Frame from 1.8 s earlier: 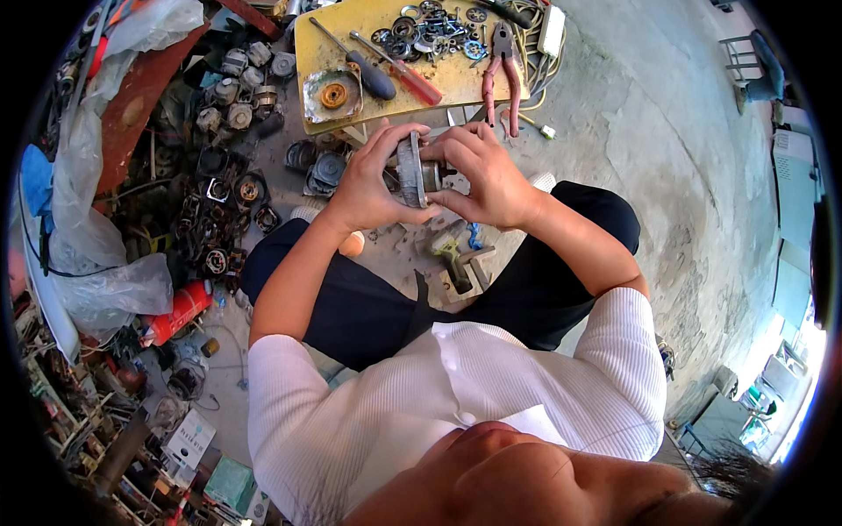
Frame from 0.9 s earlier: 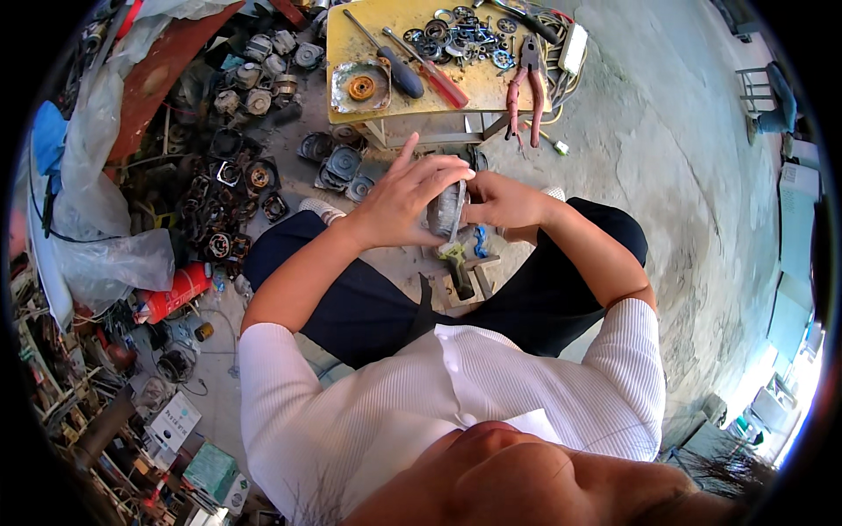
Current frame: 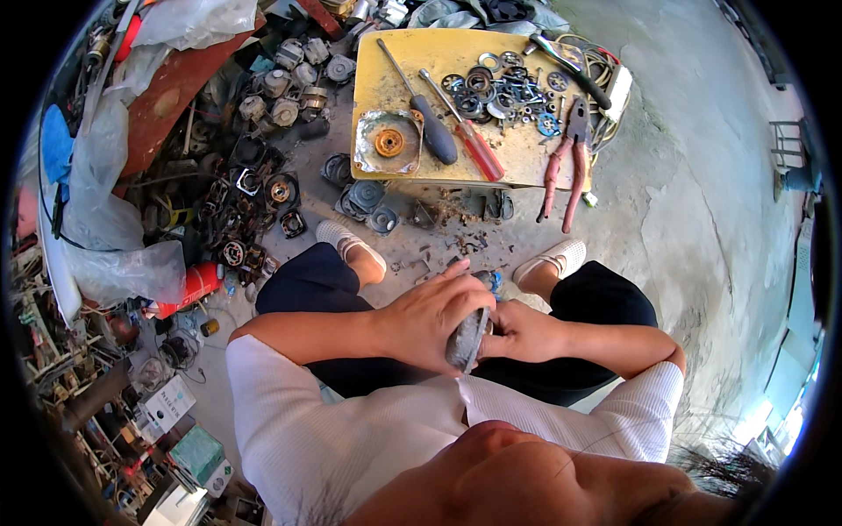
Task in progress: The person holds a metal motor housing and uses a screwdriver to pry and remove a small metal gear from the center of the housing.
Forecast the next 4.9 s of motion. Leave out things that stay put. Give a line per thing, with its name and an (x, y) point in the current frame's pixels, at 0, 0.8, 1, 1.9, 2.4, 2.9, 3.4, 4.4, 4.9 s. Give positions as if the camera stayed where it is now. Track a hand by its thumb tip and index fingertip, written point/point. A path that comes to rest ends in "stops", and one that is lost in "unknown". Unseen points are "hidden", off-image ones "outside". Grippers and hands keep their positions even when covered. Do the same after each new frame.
gray metal motor housing cover: (468, 337) (473, 334) (412, 247) (465, 255) (481, 242) (484, 229) (481, 230) (449, 222) (444, 165)
cylindrical metal motor rotor: hidden (500, 327) (526, 319) (492, 234) (124, 28) (120, 9) (108, 19) (109, 23) (109, 26)
left hand: (469, 367)/(493, 305) (464, 362)/(492, 293) (449, 317)/(457, 246) (461, 294)/(465, 232) (464, 277)/(482, 213) (470, 264)/(484, 197) (465, 265)/(482, 194) (426, 170)/(488, 200) (393, 104)/(493, 148)
right hand: (469, 349)/(467, 343) (482, 352)/(485, 330) (513, 300)/(510, 323) (484, 261)/(487, 217) (185, 15)/outside (134, 15)/outside unknown

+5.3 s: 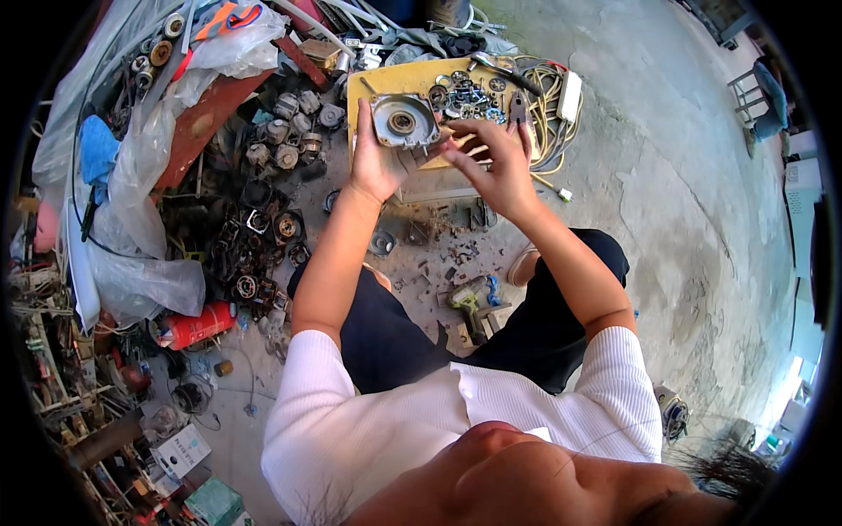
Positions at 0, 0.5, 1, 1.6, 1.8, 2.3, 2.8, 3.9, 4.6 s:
gray metal motor housing cover: (403, 121) (409, 116) (435, 134) (409, 124) (404, 119) (477, 87) (464, 83) (381, 106) (326, 109)
left hand: (356, 99)/(424, 102) (371, 89)/(432, 96) (411, 96)/(456, 116) (378, 96)/(434, 114) (372, 94)/(429, 108) (507, 110)/(472, 55) (488, 112)/(489, 50) (327, 86)/(402, 82) (278, 103)/(343, 81)
right hand: (449, 153)/(451, 124) (437, 145)/(429, 123) (447, 154)/(435, 143) (488, 119)/(490, 115) (479, 110)/(475, 103) (484, 85)/(460, 76) (476, 79)/(447, 80) (486, 101)/(491, 96) (537, 91)/(550, 81)

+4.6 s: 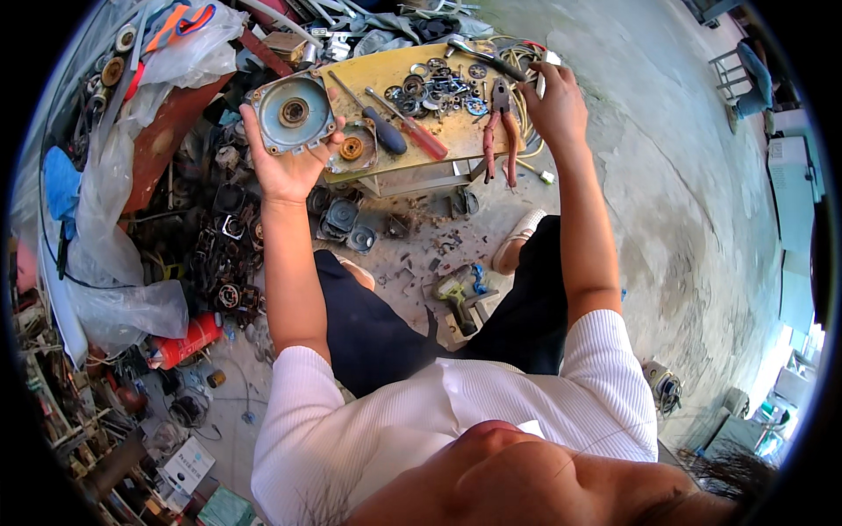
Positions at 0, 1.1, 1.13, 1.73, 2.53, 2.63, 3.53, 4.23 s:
long screwdriver with dark blue handle: (370, 116) (372, 101) (371, 98) (387, 112) (376, 139) (376, 139) (355, 161) (349, 158)
left hand: (240, 111)/(309, 80) (243, 101)/(310, 66) (242, 103)/(308, 67) (224, 113)/(287, 72) (243, 103)/(305, 67) (244, 103)/(305, 66) (253, 103)/(298, 68) (262, 99)/(296, 64)
right hand: (521, 78)/(534, 67) (420, 100)/(406, 113) (422, 98)/(407, 109) (437, 138)/(426, 124) (432, 154)/(412, 145) (433, 152)/(412, 145) (404, 177)/(378, 148) (384, 179)/(366, 152)

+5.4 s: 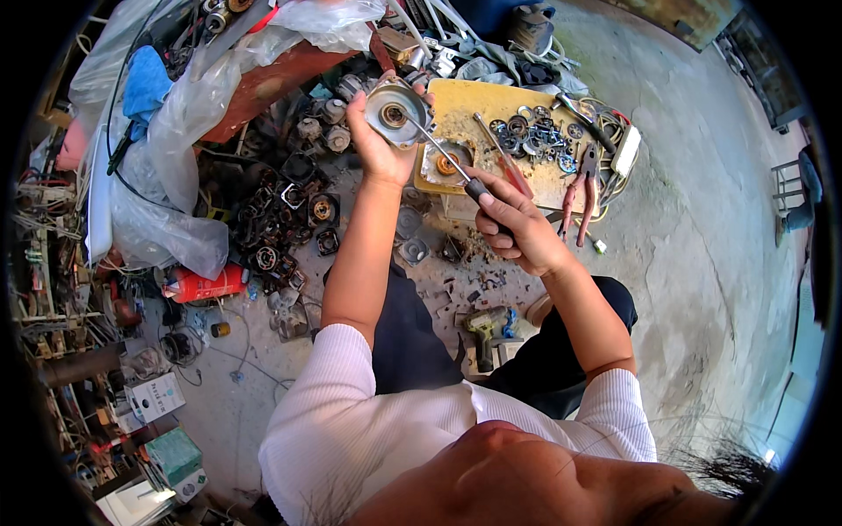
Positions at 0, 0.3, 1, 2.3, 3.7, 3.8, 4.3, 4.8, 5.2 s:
gray metal motor housing cover: (395, 114) (404, 114) (411, 112) (380, 118) (414, 114) (414, 115) (419, 114) (416, 109) (378, 116)
long screwdriver with dark blue handle: (466, 178) (467, 179) (462, 185) (476, 168) (465, 189) (464, 191) (462, 183) (456, 161) (479, 170)
left hand: (354, 93)/(398, 75) (364, 92)/(405, 71) (372, 97)/(415, 68) (346, 97)/(386, 85) (370, 98)/(419, 72) (372, 97)/(421, 71) (379, 97)/(424, 71) (431, 105)/(420, 82) (339, 96)/(382, 82)
right hand: (485, 195)/(465, 173) (486, 196)/(466, 172) (477, 205)/(456, 176) (481, 196)/(480, 171) (477, 202)/(461, 169) (472, 208)/(459, 170) (477, 203)/(459, 172) (476, 208)/(462, 170) (487, 200)/(496, 176)

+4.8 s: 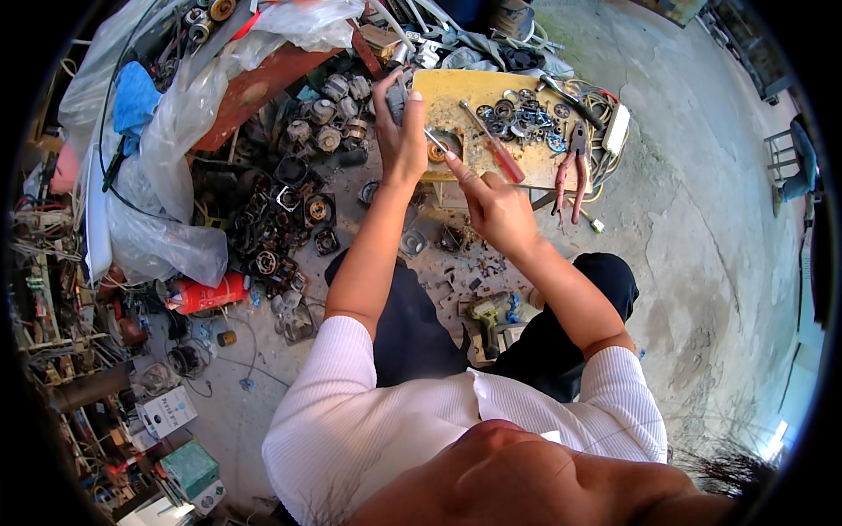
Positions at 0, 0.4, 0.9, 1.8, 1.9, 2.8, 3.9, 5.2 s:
gray metal motor housing cover: (399, 101) (362, 111) (392, 110) (402, 110) (399, 110) (411, 123) (402, 122) (421, 121)
long screwdriver with dark blue handle: (442, 149) (465, 155) (470, 161) (438, 151) (435, 152) (462, 187) (482, 173) (469, 180)
left hand: (412, 95)/(401, 74) (322, 95)/(363, 78) (353, 89)/(396, 74) (368, 96)/(396, 69) (364, 98)/(395, 68) (387, 111)/(417, 82) (364, 96)/(405, 95) (388, 99)/(421, 85)
right hand: (466, 193)/(449, 157) (476, 184)/(482, 159) (483, 183)/(473, 159) (466, 197)/(449, 160) (461, 198)/(447, 157) (483, 193)/(457, 173) (502, 192)/(479, 161) (481, 202)/(467, 179)

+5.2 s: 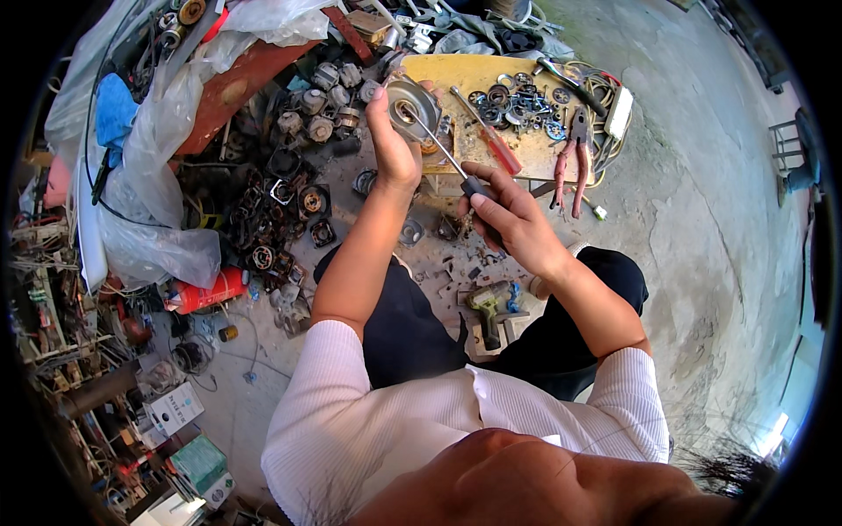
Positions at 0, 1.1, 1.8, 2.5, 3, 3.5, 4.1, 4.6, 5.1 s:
gray metal motor housing cover: (409, 112) (395, 108) (384, 108) (375, 112) (385, 110) (391, 111) (387, 107) (392, 120) (359, 116)
long screwdriver with dark blue handle: (462, 175) (440, 165) (433, 148) (465, 161) (465, 166) (447, 150) (441, 167) (450, 185) (455, 170)
left hand: (372, 91)/(409, 73) (362, 99)/(389, 64) (347, 91)/(382, 74) (333, 89)/(383, 72) (345, 89)/(394, 69) (349, 91)/(400, 70) (351, 91)/(390, 65) (357, 105)/(406, 77) (319, 98)/(359, 82)
right hand: (475, 199)/(461, 173) (457, 199)/(441, 163) (463, 186)/(447, 151) (481, 179)/(465, 151) (484, 180)/(466, 158) (479, 200)/(456, 153) (456, 185)/(436, 160) (470, 192)/(442, 171) (474, 185)/(450, 152)

